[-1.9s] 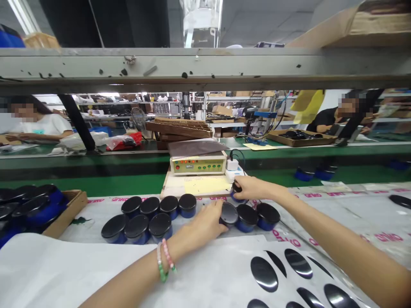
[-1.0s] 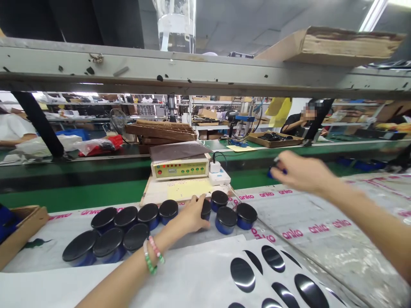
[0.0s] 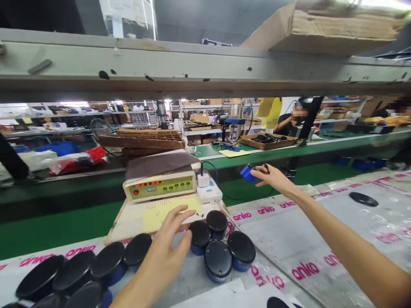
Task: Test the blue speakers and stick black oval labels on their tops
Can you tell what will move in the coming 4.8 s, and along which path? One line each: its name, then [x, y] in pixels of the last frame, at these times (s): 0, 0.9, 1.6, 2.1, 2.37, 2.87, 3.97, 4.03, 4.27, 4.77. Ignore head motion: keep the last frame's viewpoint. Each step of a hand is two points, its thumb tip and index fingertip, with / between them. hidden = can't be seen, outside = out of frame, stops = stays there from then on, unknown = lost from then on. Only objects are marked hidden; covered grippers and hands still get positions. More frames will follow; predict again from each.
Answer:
black USB charging cable: [241, 200] [203, 254] [199, 238] [197, 236] [197, 232] hidden [225, 213] [224, 212] [217, 206] [221, 211]
blue speaker with black top: [218, 260] [218, 260] [218, 260] [218, 260] [218, 260] [218, 260] [218, 268] stops
blue speaker with black top: [241, 250] [241, 250] [241, 250] [241, 250] [241, 250] [241, 250] [233, 252] [233, 252] [231, 253] [240, 255]
blue speaker with black top: [250, 174] outside hidden hidden hidden [120, 280] [190, 279] stops
left hand: [194, 233]/[196, 212] [121, 278]/[158, 289] unknown
right hand: [250, 173]/[251, 172] outside outside outside outside unknown

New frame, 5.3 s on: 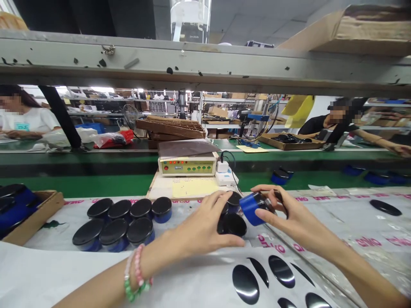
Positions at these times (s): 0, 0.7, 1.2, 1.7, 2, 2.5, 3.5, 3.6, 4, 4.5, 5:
black USB charging cable: [236, 181] [225, 178] [232, 182] [236, 185] [258, 213] [251, 198] [231, 176] [229, 176] [221, 175] [225, 172] [223, 169]
blue speaker with black top: [234, 226] [233, 226] [233, 227] [251, 221] stops
blue speaker with black top: [256, 208] [199, 227] [182, 224] [167, 221] stops
blue speaker with black top: [212, 230] [212, 230] [212, 230] [236, 229] [233, 232] stops
blue speaker with black top: [280, 177] [280, 177] [280, 177] [280, 177] [280, 177] [267, 173] [199, 196] [196, 198] hidden [170, 185] [201, 205]
left hand: [243, 244]/[236, 197] [207, 245]/[208, 200] [192, 242]/[197, 213] [240, 248]/[239, 216] [226, 202]/[223, 196] [242, 204]/[235, 198] [190, 175]/[219, 188] [191, 179]/[220, 187] [186, 176]/[217, 184] [209, 215]/[195, 173] [206, 224]/[214, 224]
right hand: [255, 207]/[254, 192] [210, 205]/[217, 203] [235, 232]/[243, 225] [251, 230]/[257, 226] [268, 182]/[274, 184] [265, 169]/[267, 168] [235, 213]/[235, 226] [231, 216]/[239, 232] [215, 226]/[232, 247] [218, 211]/[235, 234] [222, 212]/[215, 219]

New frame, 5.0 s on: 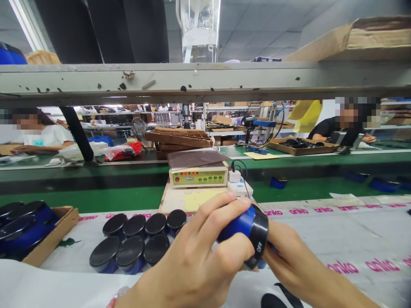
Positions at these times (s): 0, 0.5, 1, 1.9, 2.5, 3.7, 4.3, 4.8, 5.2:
black USB charging cable: [246, 184] [244, 190] [279, 215] [261, 199] [254, 175] [248, 183] [256, 195] [260, 198] [263, 199]
blue speaker with black top: [275, 240] [275, 240] [275, 240] [278, 237] [257, 212] [196, 221] stops
blue speaker with black top: [255, 251] [255, 251] [255, 251] [255, 251] [255, 251] [255, 251] [276, 238] [297, 253] [284, 239]
blue speaker with black top: [244, 233] [236, 230] [229, 233] [234, 251] [234, 251] [235, 244] [256, 247] [252, 252] [252, 252]
left hand: [236, 247]/[252, 251] [256, 272]/[244, 212] [238, 257]/[231, 217] [245, 235]/[246, 214] [282, 238]/[270, 198] [244, 264]/[238, 227] [273, 272]/[250, 225] [273, 229]/[260, 202] [270, 232]/[265, 211]
right hand: [251, 233]/[244, 241] [250, 241]/[246, 249] [309, 229]/[320, 244] [279, 242]/[283, 237] [257, 203]/[266, 208] [243, 225]/[245, 218] [276, 242]/[285, 239] unknown

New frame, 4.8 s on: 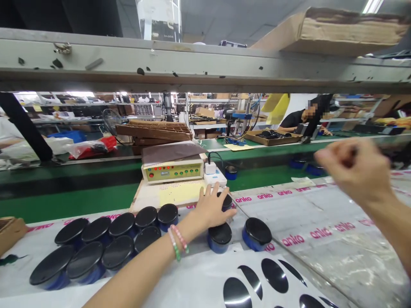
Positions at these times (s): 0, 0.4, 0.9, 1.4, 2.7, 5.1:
black USB charging cable: [228, 187] [232, 188] [233, 196] [233, 212] [201, 168] hidden
blue speaker with black top: [257, 234] [246, 223] [242, 227] stops
blue speaker with black top: [231, 173] [231, 173] [228, 169] [199, 209] [190, 208] hidden
left hand: [238, 215]/[229, 191] [235, 218]/[234, 199] [217, 191]/[219, 190] [188, 188]/[209, 189] [186, 219]/[195, 219] [187, 216]/[174, 209]

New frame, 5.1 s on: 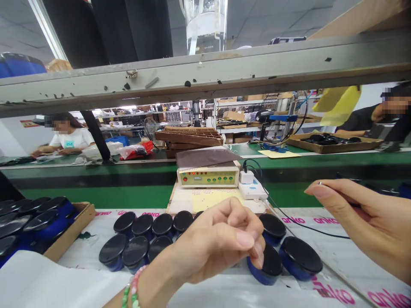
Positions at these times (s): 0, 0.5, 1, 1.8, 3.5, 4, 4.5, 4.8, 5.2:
blue speaker with black top: [202, 224] [202, 224] [202, 224] [203, 232] stops
blue speaker with black top: hidden [221, 257] [221, 257] [234, 247] [232, 244] stops

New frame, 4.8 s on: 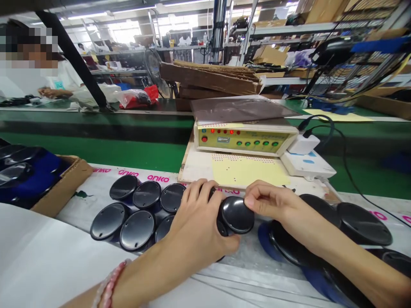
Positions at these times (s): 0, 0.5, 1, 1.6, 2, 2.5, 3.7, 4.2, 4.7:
blue speaker with black top: [318, 210] [318, 210] [318, 210] [318, 210] [318, 210] [318, 210] [318, 210] [318, 210] [309, 218]
blue speaker with black top: [283, 244] [283, 244] [283, 244] [283, 244] [283, 244] [280, 247] outside [258, 264] [260, 263]
left hand: [231, 232]/[229, 204] [232, 233]/[228, 205] [232, 229]/[227, 206] [235, 232]/[236, 195] [243, 236]/[255, 209] [245, 233]/[254, 204] [264, 206]/[259, 185] [243, 220]/[254, 199] [282, 289]/[269, 215]
right hand: [244, 197]/[251, 206] [243, 199]/[251, 208] [247, 200]/[253, 212] [253, 235]/[242, 215] [273, 248]/[261, 217] [280, 252]/[264, 223] unknown

